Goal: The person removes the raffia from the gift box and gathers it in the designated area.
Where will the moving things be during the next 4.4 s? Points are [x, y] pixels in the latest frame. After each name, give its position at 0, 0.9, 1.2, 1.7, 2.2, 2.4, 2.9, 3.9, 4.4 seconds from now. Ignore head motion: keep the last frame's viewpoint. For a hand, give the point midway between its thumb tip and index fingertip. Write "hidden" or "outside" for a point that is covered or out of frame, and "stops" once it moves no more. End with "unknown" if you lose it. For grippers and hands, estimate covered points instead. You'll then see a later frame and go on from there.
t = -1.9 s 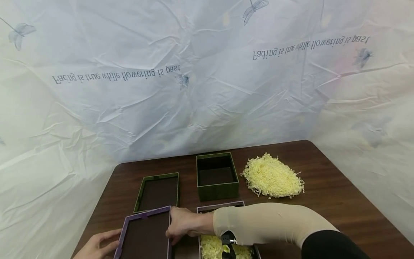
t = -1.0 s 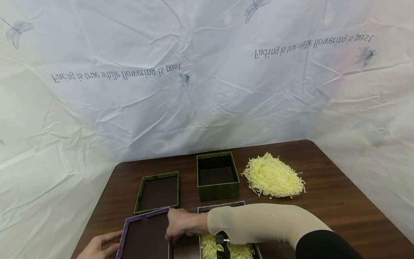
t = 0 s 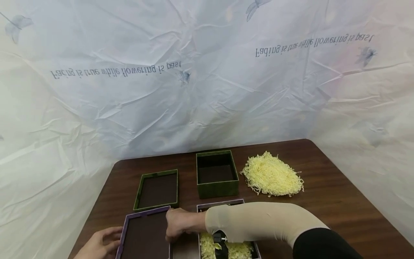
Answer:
left hand: [121, 240] [130, 220] [144, 211] [162, 209] [179, 209] [183, 210] [197, 215] [202, 222] [202, 222]
right hand: [171, 237] [167, 219] [178, 213] [197, 211] [207, 217] [209, 218] [214, 234] [216, 246] [219, 248]

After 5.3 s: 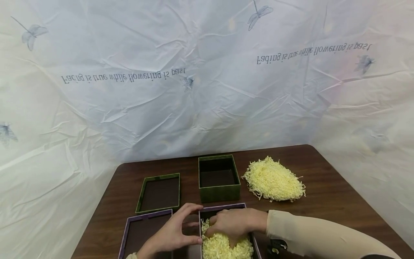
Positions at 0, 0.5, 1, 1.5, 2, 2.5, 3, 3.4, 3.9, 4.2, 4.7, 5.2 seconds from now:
bunch of yellow raffia: [226, 245] [226, 245] [226, 245] [226, 245] [227, 238] [226, 234] [226, 228] [229, 225] [241, 226] [242, 216] [260, 215] [281, 221]
left hand: [203, 224] [204, 223] [204, 222] [204, 221] [204, 219] [204, 219] [204, 217] [204, 219] [207, 224] [204, 220] [205, 224] [210, 231]
right hand: [220, 249] [219, 243] [223, 237] [221, 233] [222, 228] [223, 223] [226, 212] [230, 208] [242, 207] [247, 199] [263, 199] [280, 203]

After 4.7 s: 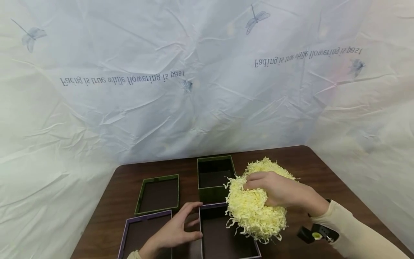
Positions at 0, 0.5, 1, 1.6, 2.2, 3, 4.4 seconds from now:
bunch of yellow raffia: [256, 211] [274, 216] [283, 220] [292, 227] [297, 233] [300, 239] [298, 242]
right hand: [259, 196] [275, 200] [284, 203] [290, 211] [292, 218] [293, 227] [290, 231]

